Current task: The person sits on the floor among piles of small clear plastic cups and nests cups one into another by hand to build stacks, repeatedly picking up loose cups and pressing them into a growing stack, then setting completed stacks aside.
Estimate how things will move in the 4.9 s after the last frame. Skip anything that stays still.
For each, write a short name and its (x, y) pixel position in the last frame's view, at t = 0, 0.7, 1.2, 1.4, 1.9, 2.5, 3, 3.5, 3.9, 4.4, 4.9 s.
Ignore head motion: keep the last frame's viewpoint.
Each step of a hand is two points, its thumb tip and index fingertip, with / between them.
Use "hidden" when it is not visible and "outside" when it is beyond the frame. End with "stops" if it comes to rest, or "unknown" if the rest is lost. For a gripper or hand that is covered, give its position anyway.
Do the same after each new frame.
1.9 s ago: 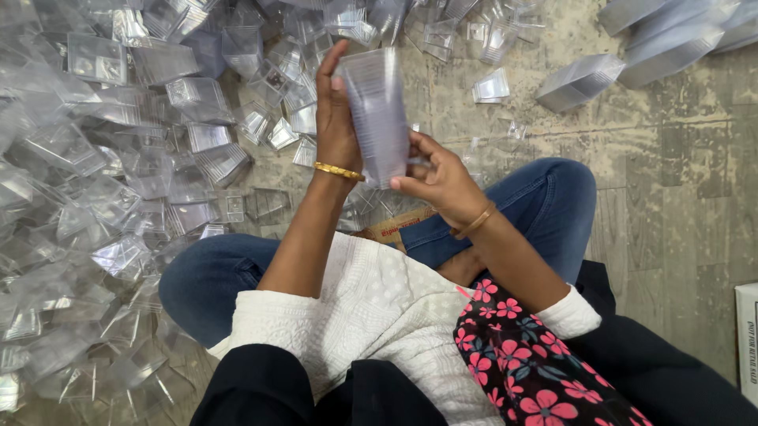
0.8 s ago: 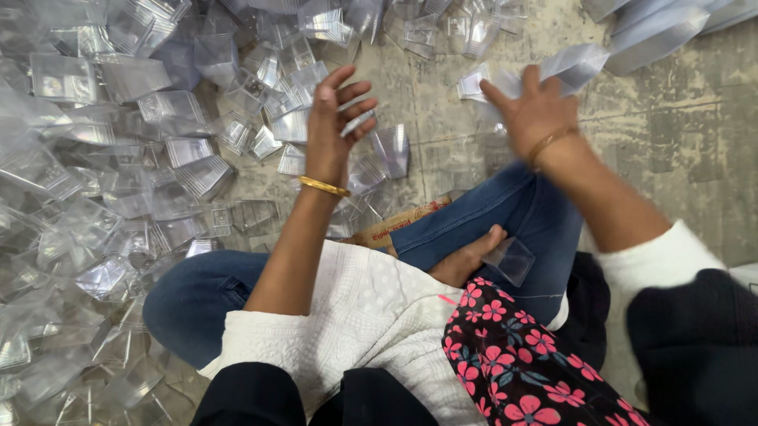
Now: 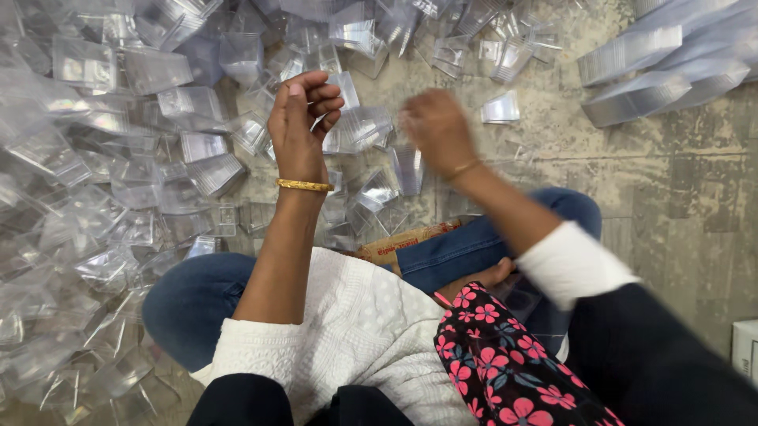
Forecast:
stack of nested clear cups: (359, 130) (469, 134) (462, 129) (402, 147) (253, 124) (334, 146) (363, 164) (354, 159) (344, 165) (332, 157) (322, 146)
left hand: (294, 83)/(320, 77) (314, 108)/(320, 108) (362, 134)/(366, 121) (406, 168)/(405, 119) (213, 100)/(239, 94) (337, 104)/(327, 112) (377, 133)/(368, 115) (362, 136)/(350, 115) (348, 127)/(342, 115) (331, 132)/(333, 109) (320, 131)/(319, 100)
right hand: (406, 118)/(408, 111) (484, 119)/(478, 125) (472, 121)/(463, 123) (422, 134)/(415, 131) (338, 229)/(319, 217) (433, 130)/(439, 132) (397, 143)/(394, 130) (393, 133)/(382, 125) (446, 82)/(449, 74) (413, 100)/(413, 98) (390, 121)/(392, 124)

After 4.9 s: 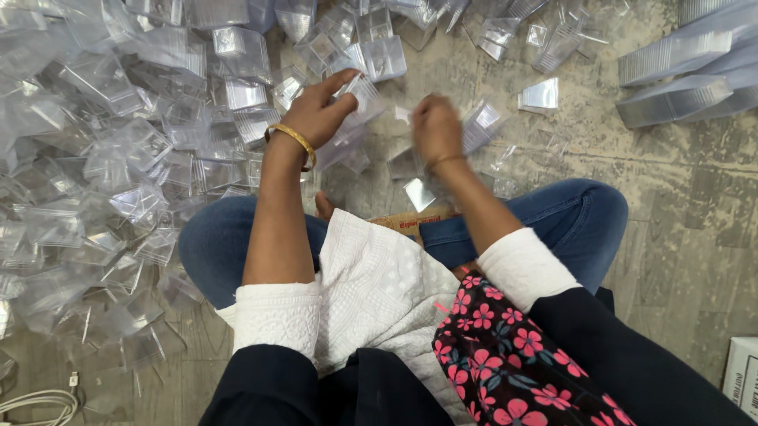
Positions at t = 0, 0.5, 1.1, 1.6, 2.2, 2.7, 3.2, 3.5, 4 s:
stack of nested clear cups: (349, 118) (361, 120) (356, 148) (369, 148) (365, 161) (388, 151) (390, 154) (406, 159) (411, 148)
short stack of clear cups: (383, 58) (385, 57) (421, 108) (439, 107) (438, 122) hidden hidden hidden hidden
short stack of clear cups: (480, 125) (480, 125) hidden hidden hidden (470, 131) (463, 137) stops
left hand: (350, 102)/(351, 72) (364, 102)/(371, 65) (365, 130)/(373, 96) (375, 136)/(387, 99) (382, 145)/(401, 106) (396, 115)/(407, 108) (400, 121)/(406, 112) (422, 128)/(431, 96) (381, 94)/(410, 95)
right hand: (417, 104)/(419, 107) (400, 52)/(409, 48) (431, 94)/(430, 90) (441, 100)/(441, 100) (444, 118)/(439, 117) (483, 116)/(490, 108) (506, 104)/(509, 106) (452, 128)/(445, 128) (421, 183)/(410, 124)

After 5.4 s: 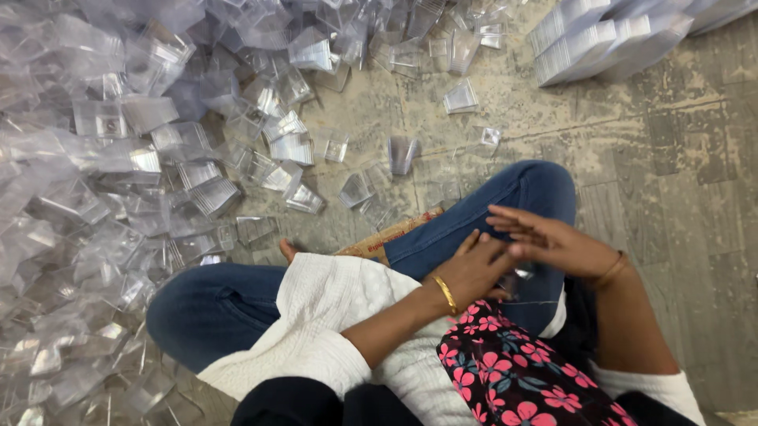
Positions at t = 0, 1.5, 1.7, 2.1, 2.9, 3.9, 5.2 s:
stack of nested clear cups: hidden (360, 170) (354, 155) (364, 172) (343, 167) (313, 158) (356, 195)
left hand: (507, 299)/(528, 247) (345, 179)/(315, 167) (347, 144)/(325, 122) (358, 154)/(367, 152) (335, 135)/(339, 145) (295, 127)/(305, 133) (361, 168)/(351, 163)
right hand: (510, 251)/(490, 207) (404, 167)/(403, 162) (440, 141)/(440, 133) (382, 173)/(384, 161) (382, 125)/(381, 118) (372, 196)/(367, 178) (404, 159)/(402, 163)

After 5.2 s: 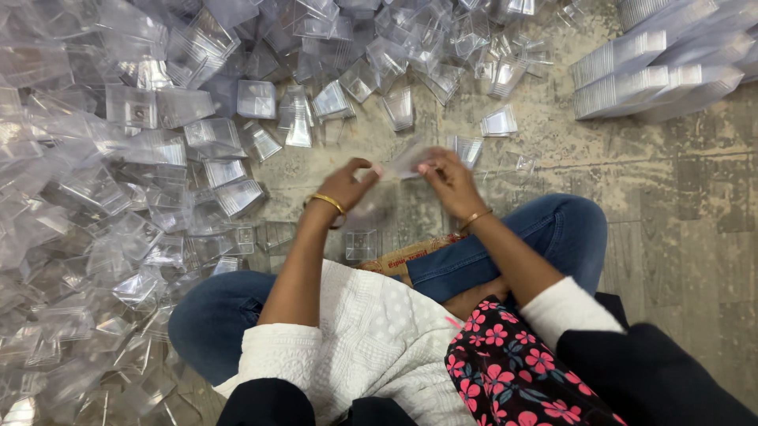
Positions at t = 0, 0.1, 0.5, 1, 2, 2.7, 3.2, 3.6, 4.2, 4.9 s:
stack of nested clear cups: (370, 201) (379, 200) (377, 188) (361, 177) (349, 170) (376, 174) (427, 144) (531, 117) (607, 74) (607, 74)
stack of nested clear cups: hidden hidden hidden hidden hidden hidden hidden hidden (412, 99) (399, 158)
short stack of clear cups: (467, 151) (467, 151) (457, 153) (447, 155) hidden hidden hidden hidden hidden hidden
left hand: (378, 175)/(367, 168) (396, 174)/(388, 160) (376, 145)/(389, 156) (349, 128)/(370, 143) (335, 126)/(349, 125) (346, 138)/(377, 147) (343, 130)/(376, 149) (341, 134)/(355, 142) (349, 139)/(360, 139) (416, 188)/(415, 132)
right hand: (423, 170)/(419, 173) (419, 170)/(403, 177) (440, 142)/(470, 125) (440, 170)/(456, 137) (393, 117)/(397, 85) (442, 129)/(427, 105) (454, 145)/(418, 133) (544, 132)/(544, 116) (535, 85)/(559, 63) (421, 147)/(419, 136)

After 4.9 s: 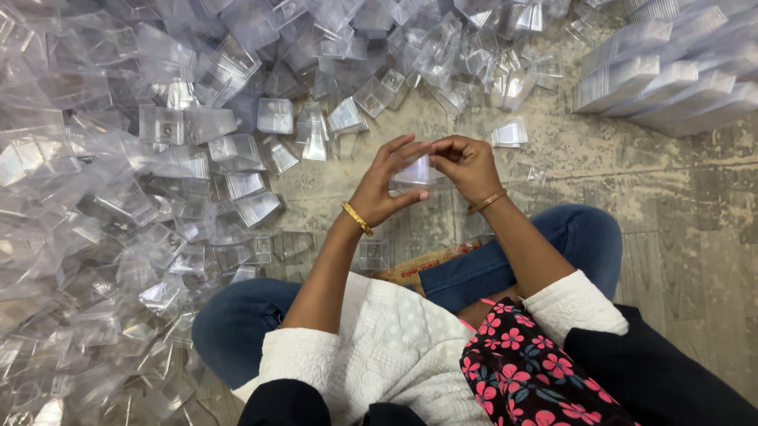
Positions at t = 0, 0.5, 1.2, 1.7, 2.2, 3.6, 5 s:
stack of nested clear cups: (411, 169) (349, 136) (390, 174) (396, 173) (388, 174) (398, 192) (398, 190)
left hand: (428, 199)/(427, 145) (372, 138)/(346, 110) (404, 170)/(403, 154) (395, 161)/(400, 149) (378, 155)/(389, 151) (393, 162)/(397, 169) (396, 157)/(402, 155)
right hand: (433, 159)/(431, 148) (396, 228)/(393, 224) (443, 161)/(434, 157) (431, 165)/(424, 156) (480, 64)/(503, 42) (469, 93)/(471, 87) (521, 128)/(521, 107)

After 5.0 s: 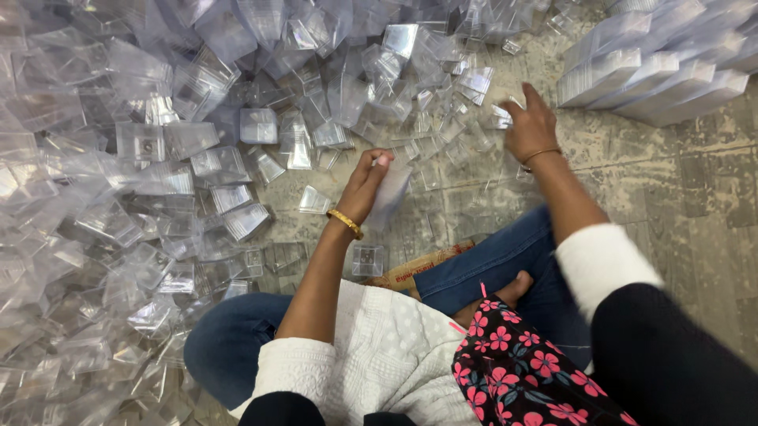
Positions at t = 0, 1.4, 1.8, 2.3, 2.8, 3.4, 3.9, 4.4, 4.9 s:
stack of nested clear cups: (388, 193) (385, 191) (403, 202) (388, 194) (381, 175) (385, 158) (378, 168) (389, 183) (387, 182)
left hand: (385, 160)/(391, 158) (373, 158)/(379, 153) (400, 170)/(407, 152) (373, 152)/(386, 149) (341, 134)/(372, 111) (365, 142)/(346, 112) (336, 141)/(379, 126) (355, 143)/(389, 126) (352, 140)/(384, 126)
right hand: (508, 124)/(507, 104) (453, 67)/(447, 50) (422, 162)/(417, 157) (462, 127)/(455, 121) (402, 220)/(386, 182) (388, 217)/(411, 174) (415, 185)/(414, 156) (433, 120)/(432, 118) (657, 136)/(652, 138)

